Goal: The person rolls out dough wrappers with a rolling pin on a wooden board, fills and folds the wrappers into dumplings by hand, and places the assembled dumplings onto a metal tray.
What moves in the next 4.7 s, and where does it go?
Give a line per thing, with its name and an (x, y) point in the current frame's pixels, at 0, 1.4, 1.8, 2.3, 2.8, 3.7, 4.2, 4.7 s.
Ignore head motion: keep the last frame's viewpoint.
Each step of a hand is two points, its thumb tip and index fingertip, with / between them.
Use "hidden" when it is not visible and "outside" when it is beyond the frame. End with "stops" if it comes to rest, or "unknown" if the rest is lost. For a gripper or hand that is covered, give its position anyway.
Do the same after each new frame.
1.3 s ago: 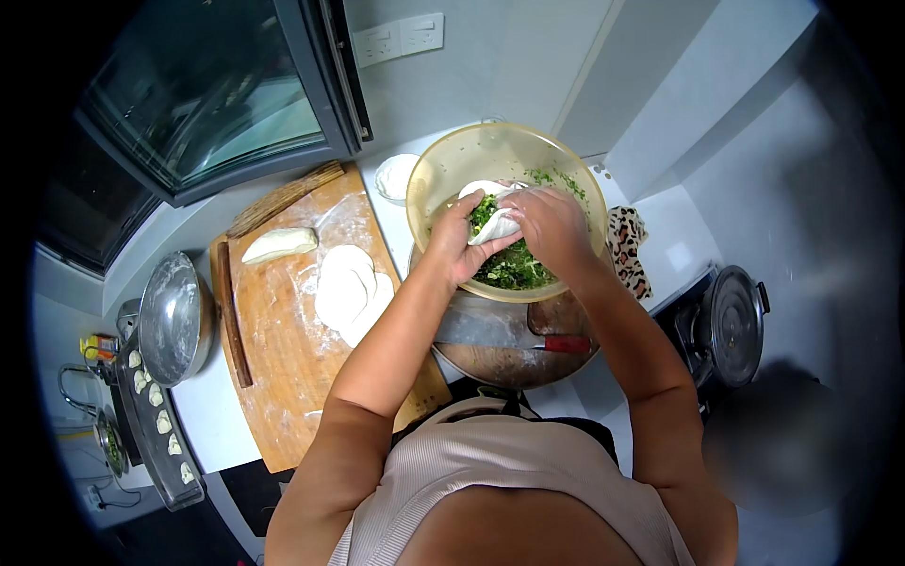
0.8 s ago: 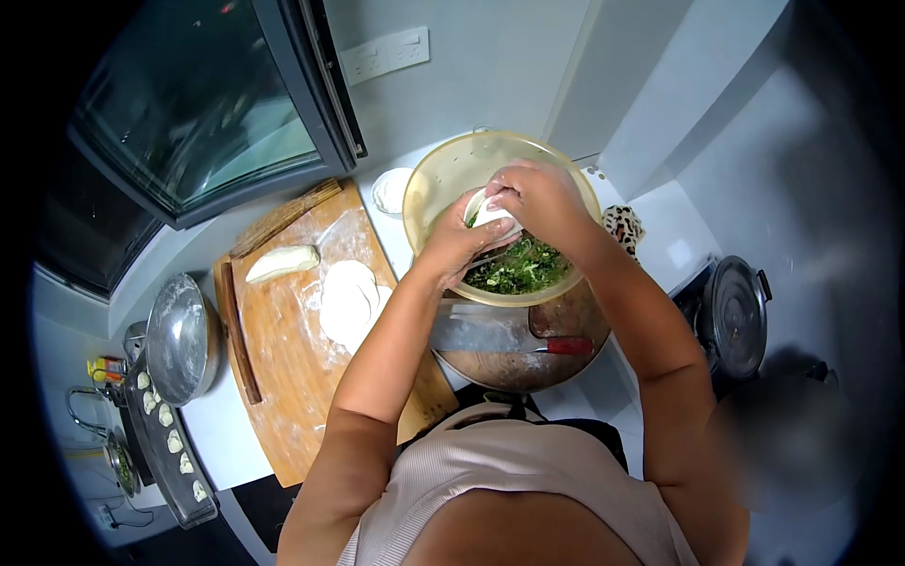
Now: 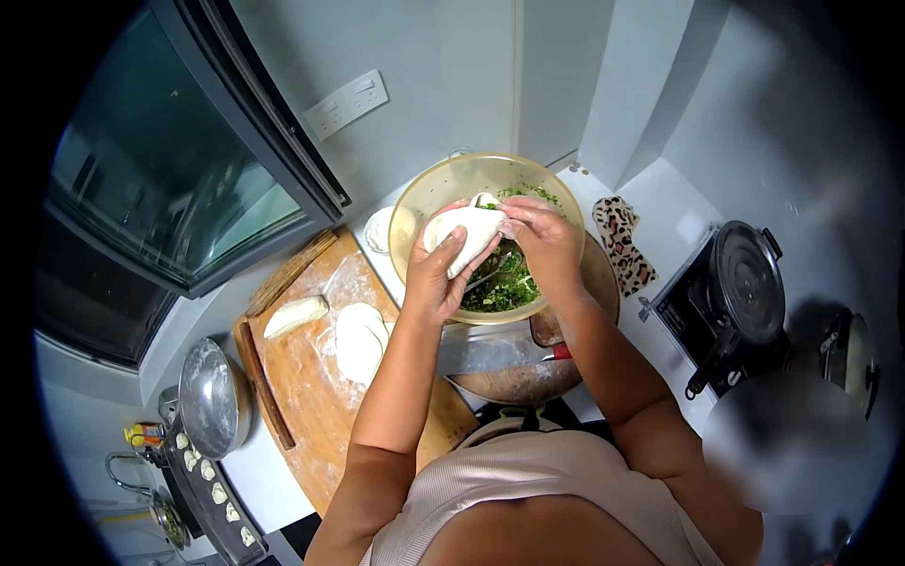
white dumpling with green filling: (464, 232) (468, 247) (475, 251) (477, 248) (478, 247) (487, 244) (467, 238) (479, 250)
left hand: (463, 227)/(464, 205) (471, 238)/(474, 219) (480, 247)/(480, 226) (484, 247)/(476, 213) (486, 244)/(482, 211) (495, 250)/(487, 190) (469, 238)/(453, 204) (483, 248)/(474, 218)
right hand: (504, 223)/(502, 209) (507, 229)/(501, 222) (506, 234)/(498, 222) (513, 228)/(506, 218) (499, 243)/(492, 229) (504, 234)/(494, 225) (502, 236)/(498, 206) (491, 235)/(489, 225)

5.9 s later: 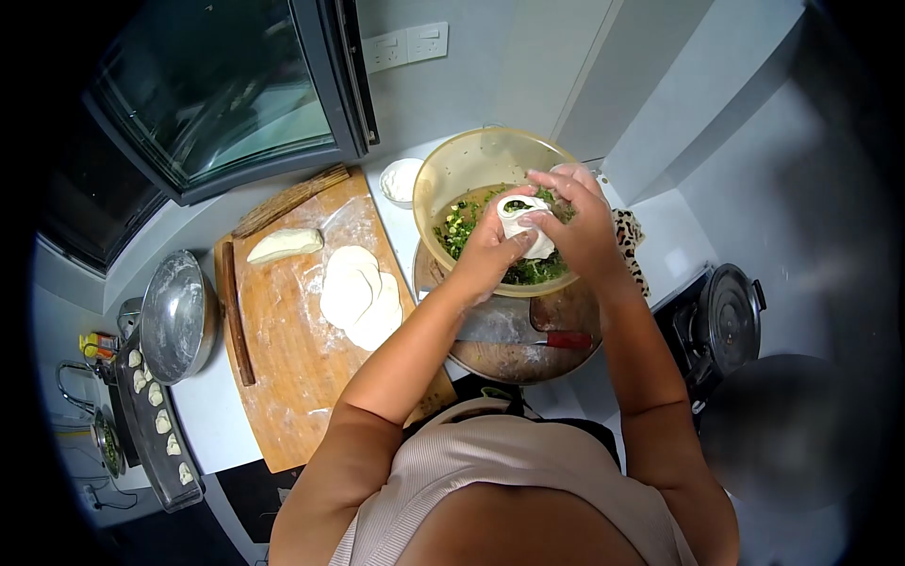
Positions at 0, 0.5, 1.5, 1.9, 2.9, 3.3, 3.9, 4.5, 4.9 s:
white dumpling with green filling: (525, 225) (526, 229) (528, 238) (533, 213) (510, 258) (328, 360) (163, 513) (143, 482) (130, 412)
left hand: (535, 234)/(531, 193) (494, 195)/(532, 185) (471, 189)/(540, 193) (483, 192)/(532, 183) (491, 257)/(494, 243) (315, 363)/(271, 315) (170, 502)/(161, 490) (145, 474)/(140, 468) (136, 406)/(132, 398)
right hand: (536, 206)/(535, 181) (537, 202)/(536, 196) (520, 215)/(521, 206) (549, 221)/(567, 169) (504, 247)/(491, 227) (318, 343)/(310, 315) (176, 500)/(164, 481) (209, 480)/(206, 474) (193, 471)/(194, 463)

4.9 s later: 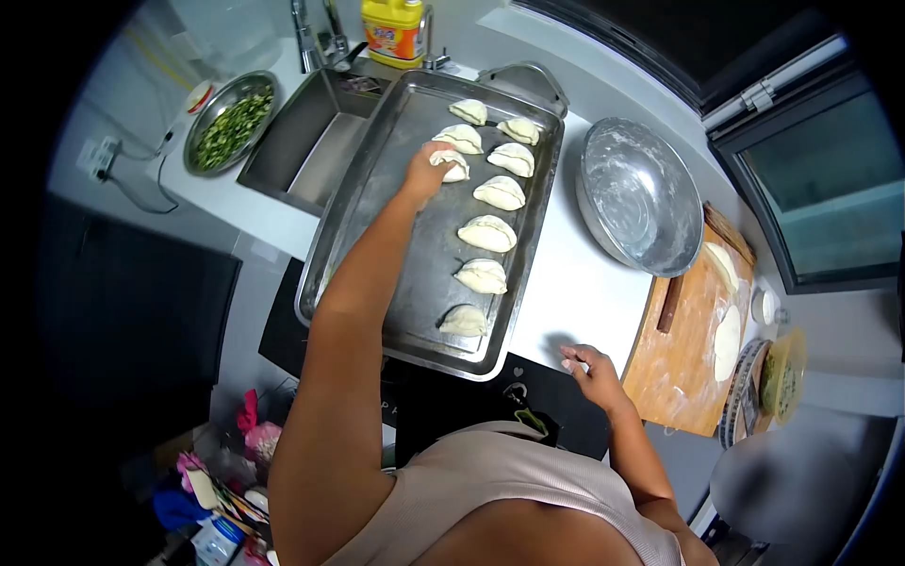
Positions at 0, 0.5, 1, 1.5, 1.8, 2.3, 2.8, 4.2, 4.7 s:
white dumpling with green filling: (451, 166) (462, 166) (461, 175) (461, 175) (467, 178) (466, 177) (488, 185) stops
white dough dumpling wrapper: (724, 341) (724, 341) (724, 341) (724, 341) (724, 341) (724, 341) (724, 341) (718, 365) (738, 405)
left hand: (453, 165)/(452, 150) (451, 169)/(467, 159) (445, 170)/(456, 165) (439, 176)/(455, 157) (454, 190)/(471, 165) (451, 188)/(471, 161) (653, 334)/(645, 335) (761, 371)/(766, 371) (767, 406)/(771, 399)
right hand: (566, 363)/(566, 351) (568, 357)/(570, 344) (587, 369)/(589, 357) (633, 385)/(634, 375) (610, 388)/(613, 377) (606, 387)/(609, 378) (723, 367)/(721, 372) (799, 401)/(798, 399) (776, 387)/(774, 385)

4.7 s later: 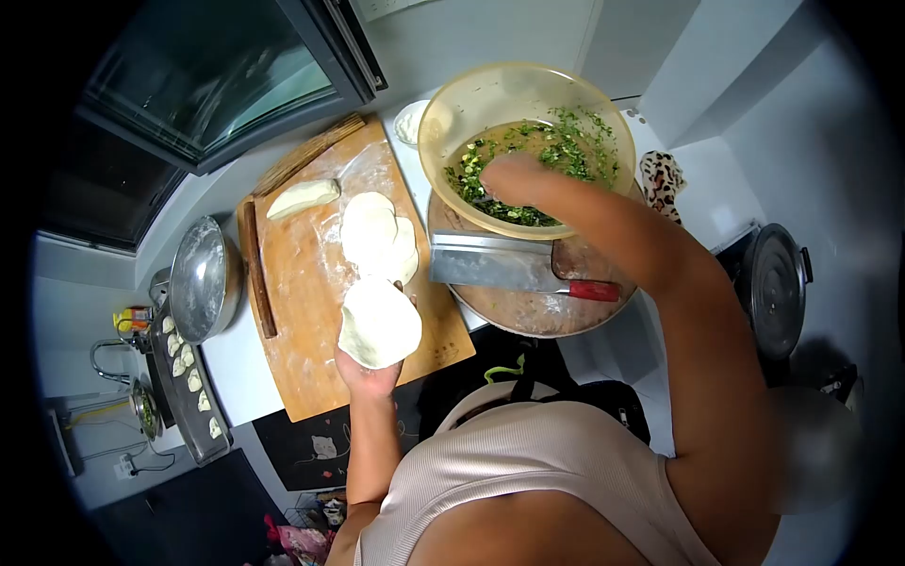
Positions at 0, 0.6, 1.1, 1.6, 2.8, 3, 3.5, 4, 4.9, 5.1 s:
white dough dumpling wrapper: (379, 323) (390, 287) (410, 248) (427, 221) (516, 136) (480, 142) (422, 167) (417, 156) (531, 131) (530, 136)
metal spoon: hidden hidden (547, 151) (519, 182) (542, 125) (562, 95) (522, 175) (547, 184) (553, 135) (550, 142)
left hand: (345, 312)/(366, 283) (345, 272)/(370, 247) (356, 224)/(392, 200) (380, 204)/(405, 185) (472, 118)/(503, 97) (439, 130)/(468, 106) (383, 155)/(409, 131) (377, 140)/(402, 117) (489, 109)/(516, 88) (489, 117)/(516, 96)
right hand: (504, 190)/(499, 190) (568, 160)/(565, 156) (571, 144)/(567, 142) (528, 181)/(521, 178) (581, 143)/(569, 129) (594, 120)/(587, 107) (543, 197)/(534, 194) (564, 182)/(552, 184) (582, 170)/(570, 144) (582, 179)/(569, 153)

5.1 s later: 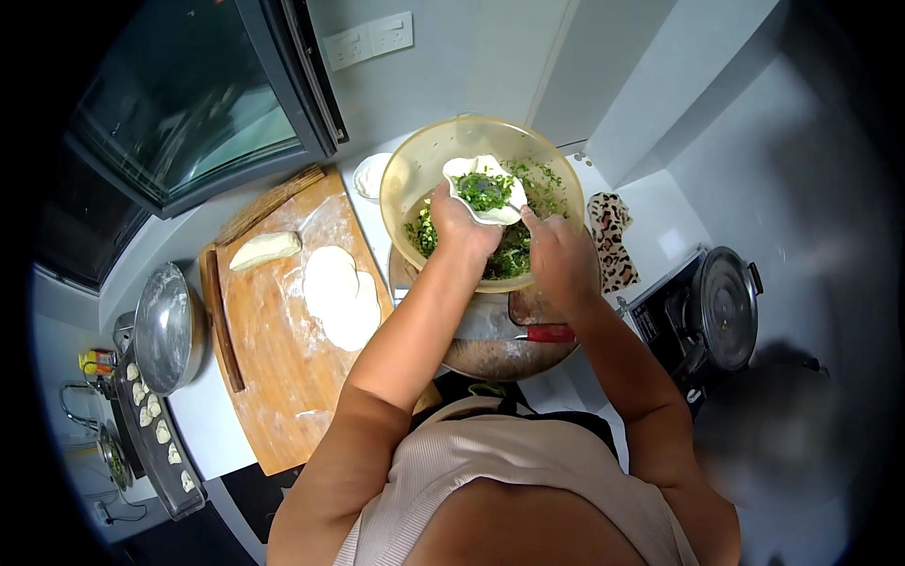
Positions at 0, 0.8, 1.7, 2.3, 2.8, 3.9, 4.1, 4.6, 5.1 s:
white dough dumpling wrapper: (485, 190) (439, 202) (449, 211) (464, 212) (476, 222) (489, 221) (494, 224) stops
metal spoon: (508, 202) (521, 237) hidden hidden (533, 256) stops
left hand: (451, 179)/(476, 157) (405, 193)/(430, 169) (419, 197)/(447, 177) (439, 193)/(471, 177) (457, 196)/(487, 192) (445, 176)/(501, 184) (455, 180)/(507, 189) (463, 188)/(511, 202) (467, 181)/(515, 199)
right hand: (537, 236)/(525, 212) (537, 246)/(535, 241) (492, 223)/(487, 212) (499, 236)/(497, 228) (489, 200)/(488, 193) (531, 226)/(526, 202) (533, 224)/(529, 206) (537, 216)/(532, 208) (542, 214)/(537, 203)

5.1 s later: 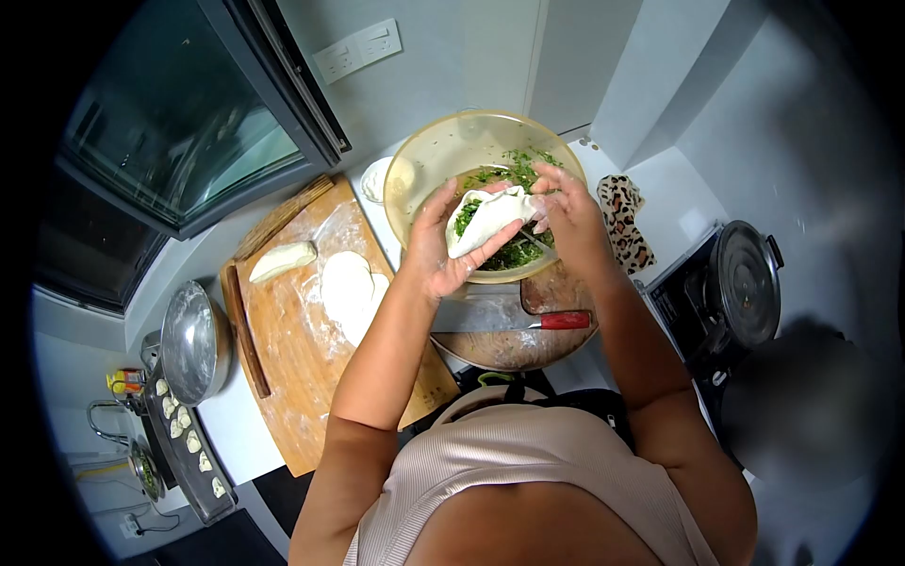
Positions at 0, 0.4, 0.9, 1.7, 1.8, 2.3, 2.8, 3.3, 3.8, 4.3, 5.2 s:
white dough dumpling wrapper: (489, 219) (488, 228) (496, 233) (490, 216) (490, 217) (494, 211) (493, 211) (501, 221) (511, 231) (512, 211) (507, 241)
left hand: (452, 175)/(504, 187) (457, 179)/(503, 194) (470, 177)/(514, 195) (476, 189)/(495, 175) (485, 191)/(498, 176) (486, 191)/(501, 179) (490, 191)/(503, 183) (493, 196)/(513, 189) (500, 203)/(520, 197) (472, 184)/(515, 173) (472, 195)/(518, 194)
right hand: (534, 199)/(529, 188) (526, 214)/(521, 204) (524, 215)/(517, 200) (519, 216)/(514, 200) (517, 215)/(511, 198) (511, 200)/(511, 191) (512, 199)/(498, 182) (522, 201)/(518, 191) (515, 208)/(507, 193) (530, 199)/(526, 184) (504, 217)/(498, 200)

